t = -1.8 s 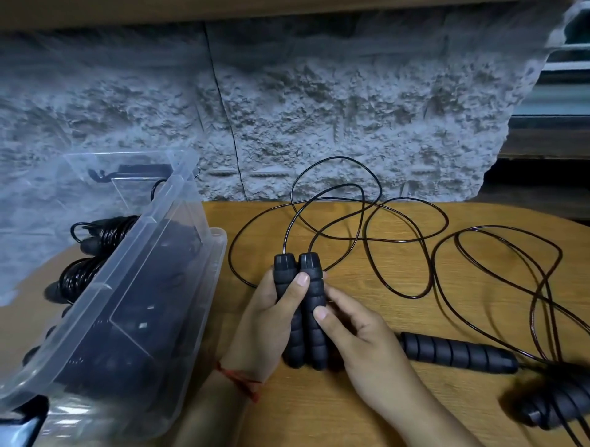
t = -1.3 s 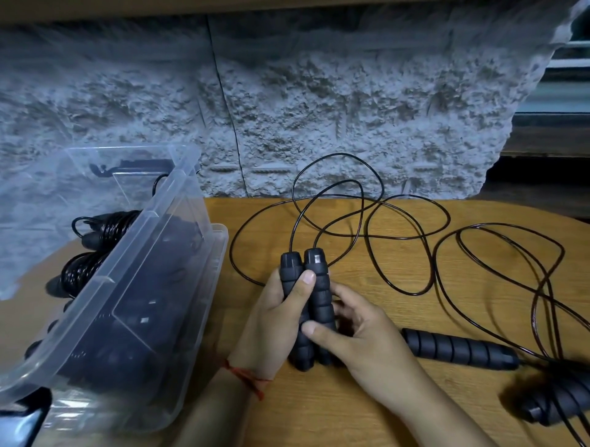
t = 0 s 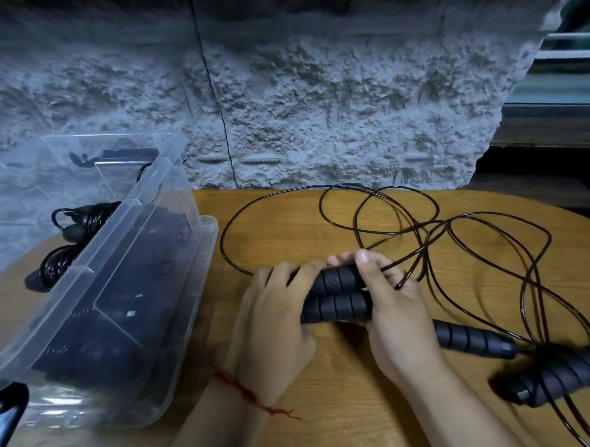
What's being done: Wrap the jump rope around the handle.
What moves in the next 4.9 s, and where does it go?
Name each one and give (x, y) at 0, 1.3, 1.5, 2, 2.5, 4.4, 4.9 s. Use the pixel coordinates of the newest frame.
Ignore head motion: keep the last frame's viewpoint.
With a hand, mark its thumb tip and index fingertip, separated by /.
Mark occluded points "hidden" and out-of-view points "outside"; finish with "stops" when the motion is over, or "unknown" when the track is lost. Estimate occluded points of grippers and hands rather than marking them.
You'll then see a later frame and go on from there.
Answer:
black jump rope with foam handles: (330, 295) (276, 284) (272, 282) (261, 275) (223, 259) (315, 284) (278, 270)
left hand: (302, 319)/(324, 262) (267, 285)/(267, 274) (273, 292)/(269, 280) (300, 267)/(309, 247) (254, 248)/(257, 255) (297, 278)/(315, 292) unknown
right hand: (363, 256)/(344, 257) (348, 278)/(354, 300) (357, 280)/(360, 291) (322, 296)/(326, 321) (343, 295)/(368, 308) (327, 292)/(340, 299) (311, 314)/(316, 315)

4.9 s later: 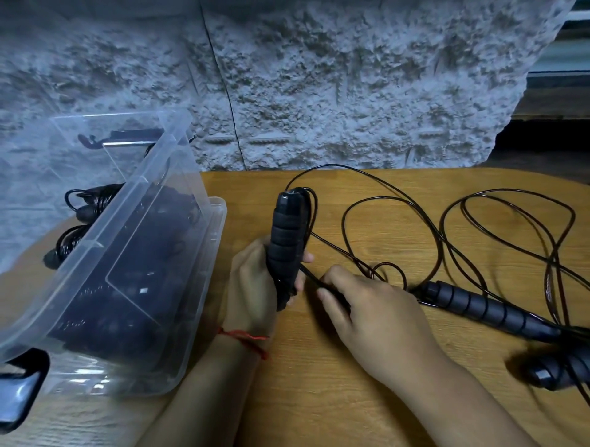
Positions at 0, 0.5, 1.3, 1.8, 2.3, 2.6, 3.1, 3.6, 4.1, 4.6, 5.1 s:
black jump rope with foam handles: (287, 247) (266, 230) (330, 258) (374, 336) (371, 325) (352, 295) (247, 232) (246, 227) (313, 251) (319, 258) (352, 307)
right hand: (319, 291)/(324, 292) (357, 273)/(370, 289) (359, 266)/(350, 266) (379, 308)/(381, 295) (369, 293)/(373, 289) (358, 282)/(355, 283) (353, 283)/(353, 305) (358, 296)/(371, 314) (362, 288)/(365, 306) (343, 315)/(352, 328) (383, 260)/(384, 269)

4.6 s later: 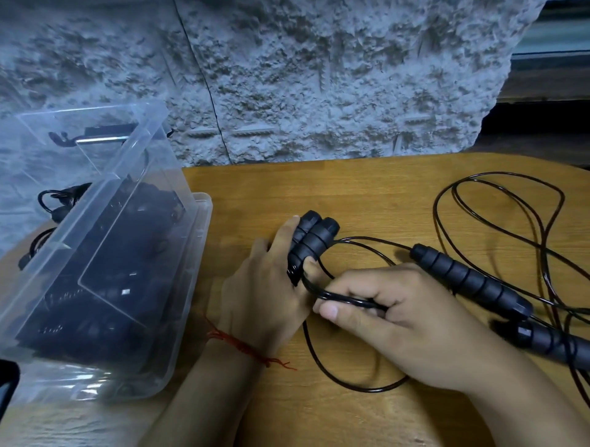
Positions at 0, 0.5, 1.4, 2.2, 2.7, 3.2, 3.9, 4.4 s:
black jump rope with foam handles: (304, 251) (340, 299) (322, 272) (244, 228) (276, 234) (328, 283) (354, 320) (301, 249)
left hand: (314, 254)/(296, 211) (343, 320)/(358, 265) (343, 286)/(333, 254) (244, 217)/(266, 219) (323, 260)/(257, 198) (353, 306)/(340, 244) (379, 353)/(362, 255) (314, 250)/(314, 247)
right hand: (329, 308)/(339, 321) (368, 250)/(370, 259) (344, 259)/(341, 272) (391, 234)/(398, 245) (330, 285)/(337, 300) (357, 261)/(354, 262) (361, 276)/(362, 288) (331, 266)/(319, 290)

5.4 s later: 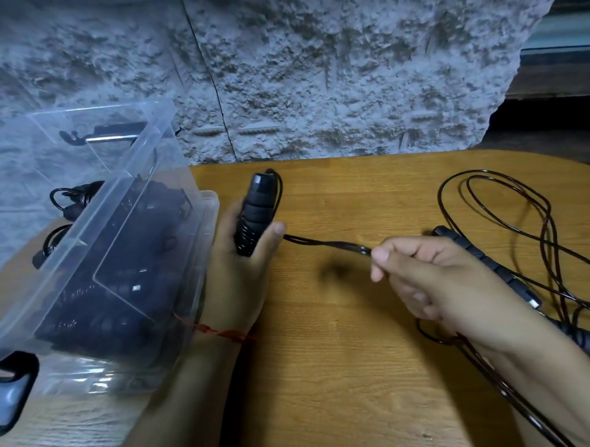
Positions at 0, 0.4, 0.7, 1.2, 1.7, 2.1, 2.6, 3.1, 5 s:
black jump rope with foam handles: (254, 226) (283, 234) (291, 245) (345, 310) (348, 298) (305, 244) (257, 227) (224, 220) (343, 293)
left hand: (282, 221)/(268, 207) (313, 251)/(276, 202) unknown
right hand: (379, 255)/(375, 286) (343, 271)/(352, 307) (315, 309)/(341, 330) (375, 254)/(376, 273) (353, 267)/(363, 284) (337, 266)/(327, 292) (351, 282)/(331, 296) (360, 299)/(347, 276) (385, 234)/(374, 242)

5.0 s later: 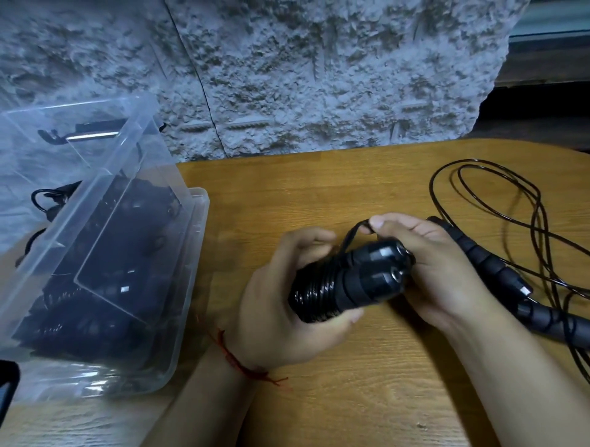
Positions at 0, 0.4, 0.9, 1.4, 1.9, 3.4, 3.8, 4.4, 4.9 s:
black jump rope with foam handles: (332, 286) (277, 236) (272, 241) (301, 259) (283, 250) (316, 271) (318, 283) (344, 279) (350, 275)
left hand: (357, 306)/(330, 239) (286, 234)/(297, 233) (280, 222)/(298, 227) (303, 228)/(337, 243) (282, 221)/(309, 223) (324, 235)/(345, 255) (315, 255)/(331, 263) (329, 277)/(326, 259) (326, 259)/(324, 263)
right hand: (373, 225)/(362, 233) (337, 237)/(329, 252) (325, 261)/(320, 263) (320, 277)/(316, 267) (345, 265)/(351, 212) (327, 272)/(323, 260) unknown

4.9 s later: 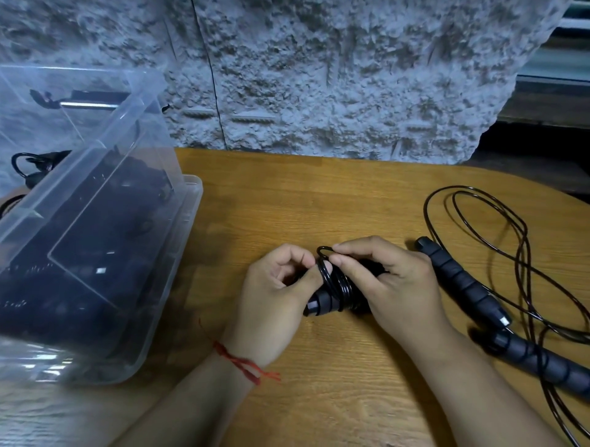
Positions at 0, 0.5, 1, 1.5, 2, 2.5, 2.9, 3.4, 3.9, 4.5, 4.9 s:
black jump rope with foam handles: (341, 286) (335, 285) (340, 278) (343, 279) (331, 284) (334, 259) (339, 256) (350, 261) (336, 268) (337, 273) (343, 249)
left hand: (319, 267)/(317, 271) (321, 266)/(323, 255) (320, 264)/(322, 262) (312, 254)/(314, 256) (293, 240)/(296, 244) (286, 238)/(292, 254) (287, 239)/(291, 252) (306, 249)/(308, 249) (299, 255)/(331, 252) (303, 268)/(324, 252) (297, 235)/(310, 235)
right hand: (337, 261)/(338, 248) (339, 267)/(335, 258) (314, 288)/(315, 238) (315, 284)/(327, 262) (302, 304)/(315, 249) (306, 276)/(336, 231) (315, 275)/(341, 231) (316, 282)/(347, 231) (302, 302)/(326, 238) (301, 301)/(325, 239) (347, 233)/(341, 207)

